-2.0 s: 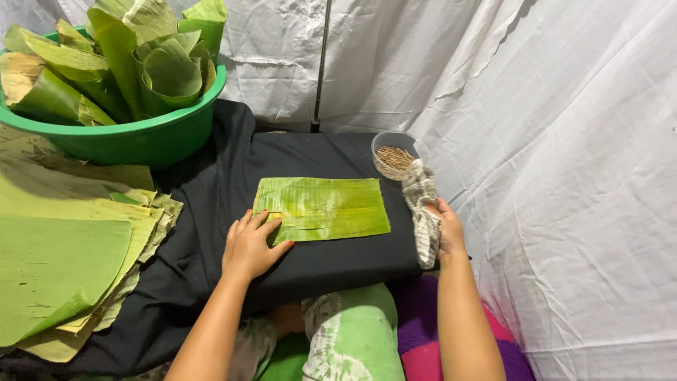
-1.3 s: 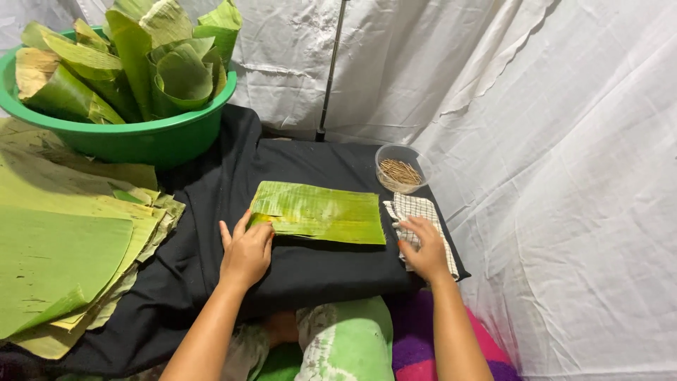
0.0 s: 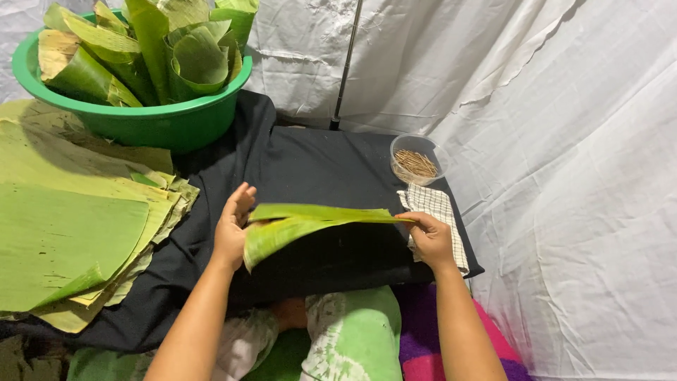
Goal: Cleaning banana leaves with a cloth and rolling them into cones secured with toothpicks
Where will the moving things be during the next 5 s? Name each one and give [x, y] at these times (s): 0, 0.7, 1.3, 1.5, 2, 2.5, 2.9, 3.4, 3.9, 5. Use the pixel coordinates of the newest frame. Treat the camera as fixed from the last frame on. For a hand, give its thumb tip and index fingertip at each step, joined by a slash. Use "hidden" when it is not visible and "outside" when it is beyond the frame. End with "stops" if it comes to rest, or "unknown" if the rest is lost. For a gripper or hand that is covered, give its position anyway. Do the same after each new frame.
banana leaf piece: [317, 220] [319, 188] [325, 201] [326, 200] [324, 201] [324, 196] [326, 197] [327, 192] [324, 188] [332, 184]
left hand: [265, 220]/[250, 186] [259, 212]/[242, 187] [268, 217]/[259, 200] [267, 217]/[259, 201] [266, 190]/[248, 180] [267, 177]/[260, 166] [267, 183]/[268, 170] [269, 175]/[275, 163] [263, 163]/[270, 158] [272, 171]/[276, 161]
right hand: [405, 220]/[400, 217] [386, 168]/[384, 168] [380, 186]/[381, 173] [380, 187]/[381, 172] [381, 187]/[380, 172] [385, 187]/[383, 171] [386, 187]/[387, 171] [392, 178]/[396, 166] [381, 191]/[384, 175] [391, 182]/[390, 174]

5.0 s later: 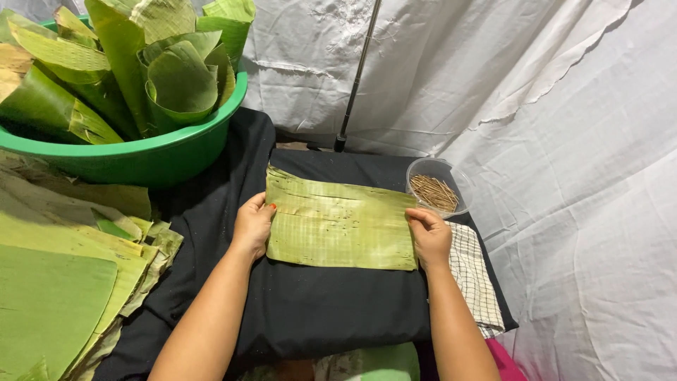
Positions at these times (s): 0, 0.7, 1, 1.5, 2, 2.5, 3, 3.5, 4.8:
banana leaf piece: [341, 222] [338, 225] [339, 225] [345, 232] [356, 229] [346, 228] [342, 221] [334, 215] [333, 238]
left hand: [271, 207]/[275, 194] [270, 206]/[276, 194] [274, 207]/[284, 193] [310, 223]/[333, 219] [327, 241]/[344, 214] [295, 238]/[289, 223] [283, 215]/[295, 197] [329, 246]/[308, 203] [294, 227]/[317, 201]
right hand: [408, 220]/[407, 211] [408, 221]/[404, 213] [409, 215]/[406, 207] [376, 190]/[352, 191] [377, 192]/[341, 209] [383, 190]/[343, 203] [379, 191]/[343, 190] [377, 191]/[356, 178] [384, 188]/[339, 193]

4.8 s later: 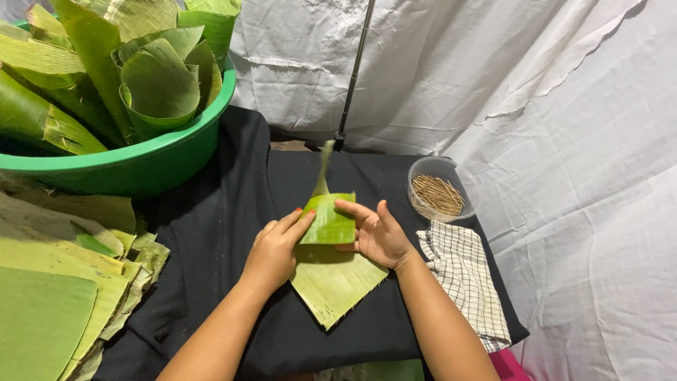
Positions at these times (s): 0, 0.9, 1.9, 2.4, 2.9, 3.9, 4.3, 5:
banana leaf piece: [331, 252] [332, 251] [339, 241] [344, 225] [324, 222] [340, 220] [339, 229] [332, 225]
left hand: [289, 240]/[313, 212] [315, 222]/[324, 202] [327, 325]/[353, 278] [324, 250]/[323, 255] [286, 213]/[286, 237] [314, 252]/[320, 201] [334, 273]/[331, 218] [326, 243]/[334, 236]
right hand: [387, 197]/[337, 201] [378, 198]/[338, 214] [381, 198]/[342, 210] [401, 196]/[344, 211] [351, 231]/[348, 223] [353, 228]/[349, 234] [361, 237]/[354, 242] [341, 243]/[360, 185]

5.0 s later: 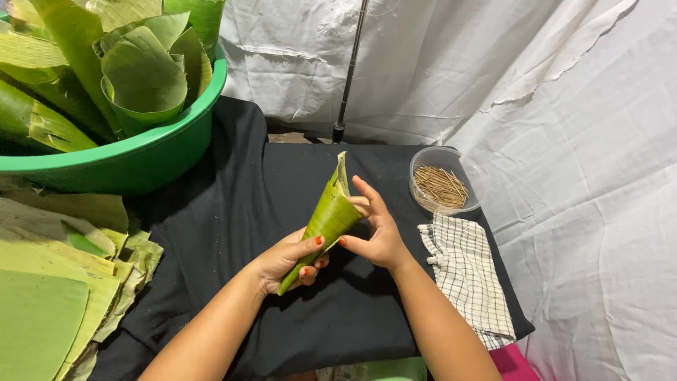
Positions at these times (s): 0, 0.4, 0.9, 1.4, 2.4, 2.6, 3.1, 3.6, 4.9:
banana leaf piece: [328, 220] [332, 222] [340, 214] [337, 222] [332, 178] [331, 182] [324, 207] [328, 207] [382, 198]
left hand: [322, 238]/[330, 230] [313, 224]/[325, 222] [318, 227]/[332, 219] [333, 257]/[309, 201] [335, 205]/[312, 174] [346, 202]/[294, 159] [334, 231]/[317, 228] [332, 217]/[328, 211] [386, 203]/[373, 200]
right hand: [337, 239]/[357, 177] [341, 235]/[360, 174] [348, 224]/[366, 174] [340, 239]/[357, 175] [335, 219]/[335, 189] [348, 214]/[344, 190] [357, 231]/[346, 214] [363, 214]/[363, 198] [427, 186]/[427, 181]

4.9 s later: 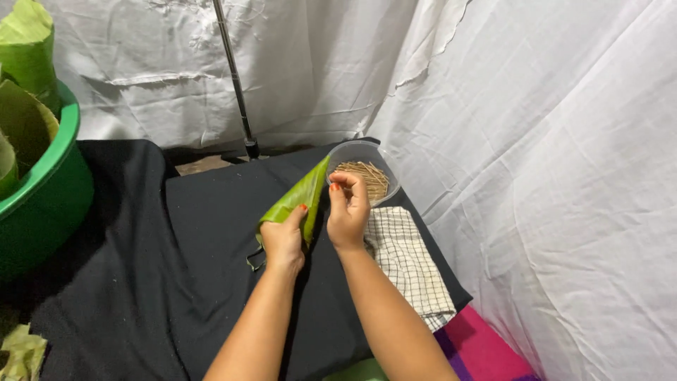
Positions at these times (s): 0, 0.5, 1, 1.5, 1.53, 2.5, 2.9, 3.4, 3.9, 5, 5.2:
banana leaf piece: [300, 201] [298, 203] [299, 201] [301, 201] [301, 201] [289, 196] [284, 197] [282, 197] [281, 195] stops
wooden toothpick: hidden hidden hidden hidden hidden [312, 187] [296, 199] [294, 202] [296, 202] [294, 200] [292, 198]
left hand: [304, 206]/[293, 205] [305, 209]/[296, 208] [305, 210]/[297, 209] [304, 212]/[296, 210] [304, 212]/[297, 210] [296, 203]/[288, 202] [292, 204]/[283, 203] [290, 206]/[284, 205] [292, 207]/[287, 210] [287, 203]/[280, 203] [288, 203]/[280, 202]
right hand: [330, 184]/[328, 179] [367, 182]/[358, 180] [351, 194]/[354, 193] [358, 180]/[356, 180] [359, 180]/[356, 180] [318, 187]/[314, 187] [304, 202]/[298, 200] [302, 204]/[297, 204] [305, 206]/[299, 204] [301, 196]/[300, 194] [300, 195]/[300, 193]

